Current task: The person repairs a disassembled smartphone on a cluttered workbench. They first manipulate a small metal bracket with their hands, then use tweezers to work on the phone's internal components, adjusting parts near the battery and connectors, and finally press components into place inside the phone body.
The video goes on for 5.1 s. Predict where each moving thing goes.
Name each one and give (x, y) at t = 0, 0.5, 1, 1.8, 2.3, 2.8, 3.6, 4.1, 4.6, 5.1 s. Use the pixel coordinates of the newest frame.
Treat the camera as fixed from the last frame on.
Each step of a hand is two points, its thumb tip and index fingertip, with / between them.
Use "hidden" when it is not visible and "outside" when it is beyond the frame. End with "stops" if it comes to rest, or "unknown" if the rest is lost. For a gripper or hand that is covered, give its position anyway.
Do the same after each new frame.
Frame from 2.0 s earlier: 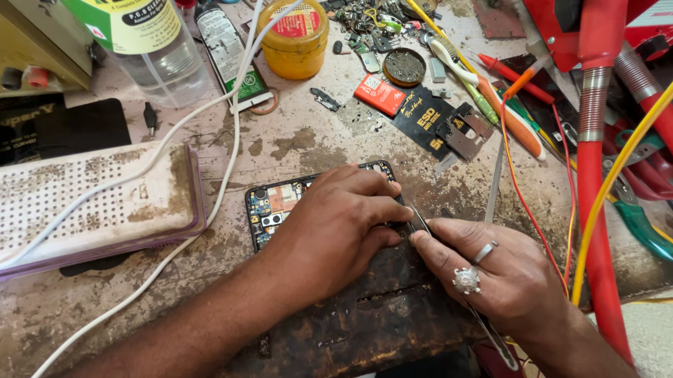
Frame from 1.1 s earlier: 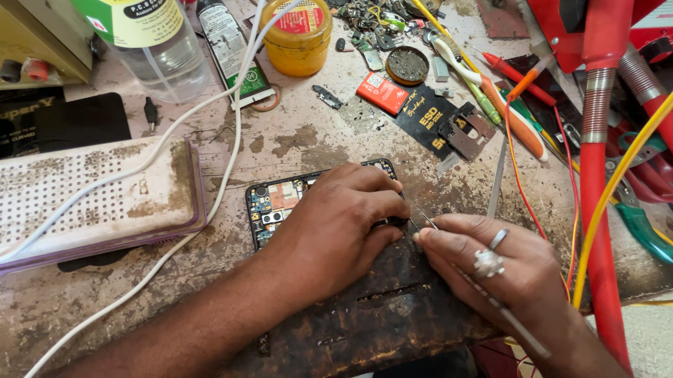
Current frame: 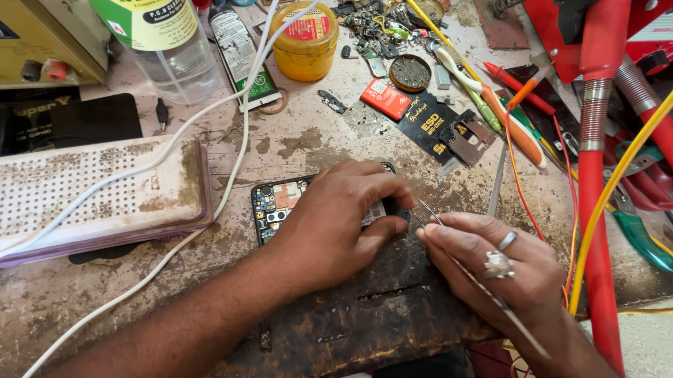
metal tweezers: (481, 281) (502, 261) (510, 223) (501, 210) (500, 205) (474, 277) (513, 233) (509, 229) (499, 250) (508, 216)
left hand: (402, 229)/(401, 206) (399, 221)/(392, 211) (398, 247)/(384, 205) (398, 244)/(390, 199) (397, 246)/(392, 201) (396, 244)/(398, 187) (399, 248)/(393, 199) (398, 245)/(395, 201) (398, 246)/(405, 209) (406, 215)/(405, 205)
right hand: (429, 244)/(432, 232) (432, 244)/(442, 233) (443, 236)/(443, 218) (439, 223)/(441, 208) (440, 219)/(444, 207) (420, 239)/(429, 231) (436, 232)/(447, 221) (436, 225)/(451, 217) (428, 232)/(437, 224) (436, 221)/(444, 213)

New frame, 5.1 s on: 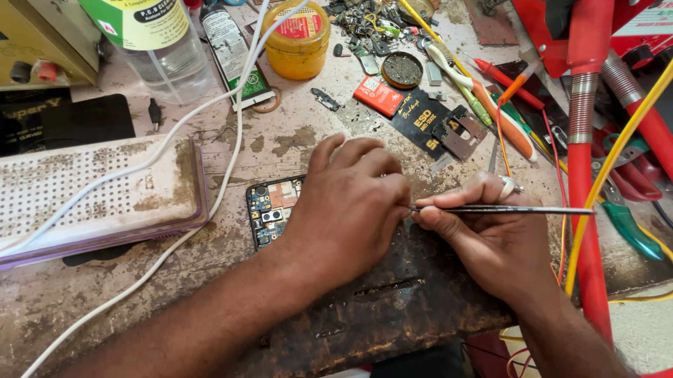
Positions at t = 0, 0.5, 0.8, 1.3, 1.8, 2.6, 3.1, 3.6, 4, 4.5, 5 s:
metal tweezers: (501, 210) (523, 198) (519, 198) (514, 198) (505, 209) (491, 237) (466, 269) (501, 236) (495, 238) (492, 237) (511, 212)
left hand: (401, 211)/(400, 201) (390, 206)/(394, 188) (389, 208)/(390, 187) (399, 191)/(390, 177) (460, 311)/(430, 290) (393, 231)/(383, 181) (393, 233)/(390, 189) (395, 228)/(374, 172) (395, 230)/(375, 173) (396, 231)/(376, 182) (394, 232)/(374, 184)
right hand: (430, 216)/(438, 209) (460, 192)/(472, 187) (450, 194)/(464, 186) (445, 195)/(461, 184) (437, 212)/(445, 187) (426, 223)/(432, 216) (420, 236)/(420, 228) (428, 224)/(449, 222) (425, 220)/(443, 221) (419, 216)/(441, 218) (433, 207)/(460, 202)

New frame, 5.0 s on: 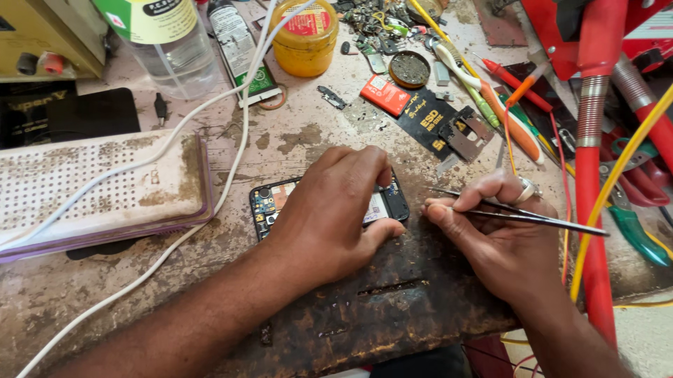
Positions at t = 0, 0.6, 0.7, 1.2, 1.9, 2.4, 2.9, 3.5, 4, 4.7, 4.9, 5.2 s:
metal tweezers: (516, 214) (507, 222) (506, 218) (502, 217) (458, 263) (505, 209) (487, 232) (505, 208) (494, 266) (469, 265) stops
left hand: (398, 233)/(379, 184) (398, 231)/(382, 177) (398, 232)/(382, 179) (397, 228)/(382, 173) (392, 226)/(376, 165) (398, 225)/(381, 172) (399, 228)/(400, 187) (401, 242)/(397, 200) (399, 242)/(398, 202) (399, 238)/(407, 209) stops
right hand: (437, 208)/(464, 203) (431, 219)/(455, 215) (430, 216)/(452, 213) (430, 216)/(452, 211) (411, 228)/(424, 232) (430, 200)/(451, 196) (423, 217)/(444, 214) (438, 195)/(455, 194) (429, 239)/(447, 241) (421, 233)/(433, 236) stops

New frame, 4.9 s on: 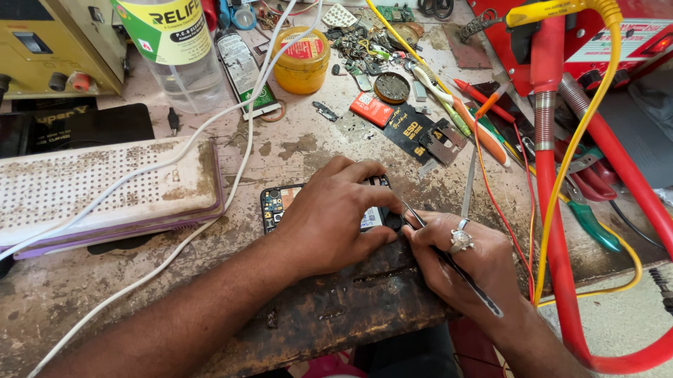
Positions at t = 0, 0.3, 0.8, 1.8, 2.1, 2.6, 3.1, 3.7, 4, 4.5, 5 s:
metal tweezers: (451, 258) (452, 257) (469, 239) (485, 241) (480, 251) (485, 253) (492, 233) (491, 204) (491, 201) (485, 199) (483, 200)
left hand: (388, 241)/(397, 212) (386, 240)/(396, 209) (388, 243)/(398, 194) (387, 247)/(393, 217) (386, 246)/(393, 219) (388, 245)/(384, 190) (387, 244)/(390, 207) (380, 217)/(370, 213) (389, 213)/(386, 196) (377, 208)/(376, 195) (371, 194)/(369, 184)
right hand: (407, 234)/(419, 235) (407, 232)/(421, 235) (413, 220)/(430, 218) (419, 236)/(441, 234) (412, 233)/(437, 233) (417, 235)/(440, 235) (423, 221)/(447, 218) (433, 194)/(455, 191) (442, 182)/(460, 180) (436, 180)/(451, 179) (434, 181)/(447, 179)

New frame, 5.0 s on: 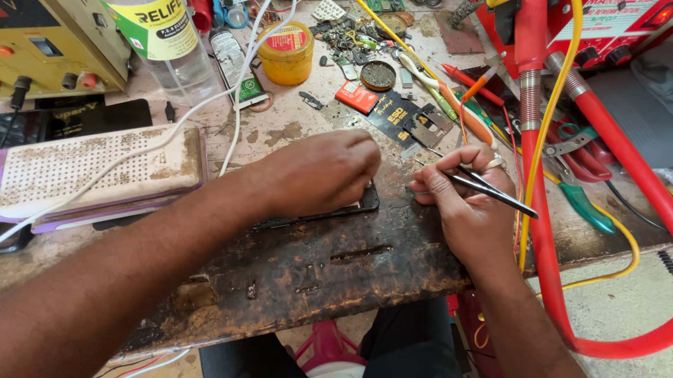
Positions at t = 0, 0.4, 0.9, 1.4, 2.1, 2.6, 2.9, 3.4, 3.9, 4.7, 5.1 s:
disassembled black smartphone: (313, 196) (313, 196) (313, 196) (313, 196) (313, 196) (313, 196) (313, 196) (313, 195) (322, 192) (327, 196) (338, 195)
metal tweezers: (478, 186) (468, 200) (406, 204) (439, 187) (482, 205) (484, 219) (475, 223) (476, 227) (490, 217) (486, 213) (497, 243)
left hand: (365, 182)/(364, 172) (361, 176)/(358, 164) (363, 176)/(359, 163) (370, 164)/(373, 149) (347, 149)/(348, 134) (349, 163)/(343, 138) (351, 168)/(342, 143) (346, 241)/(352, 155) (355, 230)/(360, 130) (345, 250)/(351, 136) (329, 225)/(375, 132)
right hand: (428, 168)/(442, 166) (412, 174)/(419, 170) (374, 177)/(376, 174) (395, 150)/(406, 153) (445, 180)/(458, 180) (450, 184)/(459, 186) (442, 191)/(453, 188) (441, 194)/(450, 192) (457, 183)/(471, 187) (447, 201)/(460, 180) (441, 237)/(448, 219)

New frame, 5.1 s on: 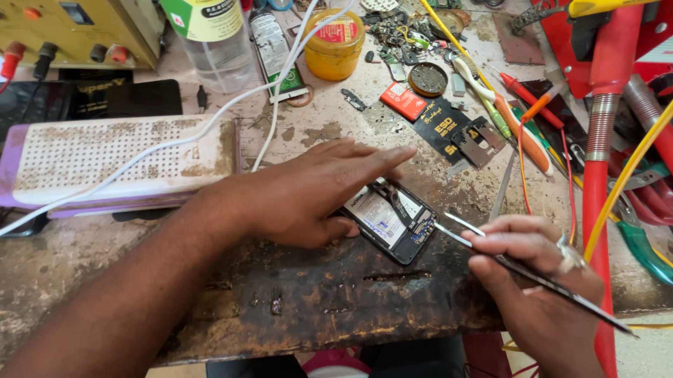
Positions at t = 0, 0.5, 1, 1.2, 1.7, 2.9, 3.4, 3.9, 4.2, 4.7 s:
disassembled black smartphone: (373, 207) (380, 184) (400, 180) (404, 181) (405, 184) (400, 185) (399, 186) (399, 184) (392, 187) (396, 189)
metal tweezers: (534, 275) (492, 285) (472, 283) (473, 292) (459, 299) (462, 290) (454, 290) (436, 298) (495, 264) (482, 278)
left hand: (352, 232)/(417, 141) (345, 195)/(326, 134) (384, 195)/(372, 127) (385, 191)/(376, 130) (383, 184)/(379, 137) (375, 247)/(387, 225) (375, 246)/(384, 228) (378, 239)/(384, 224) (383, 229)/(389, 182) (354, 214)/(363, 193)
right hand: (471, 259)/(482, 241) (438, 272)/(440, 250) (421, 258)/(429, 246) (422, 263)/(432, 254) (412, 262)/(425, 256) (410, 256)/(420, 248) (401, 251)/(415, 247) (396, 257)/(405, 254) (427, 241)/(442, 229) (442, 241)/(451, 225)

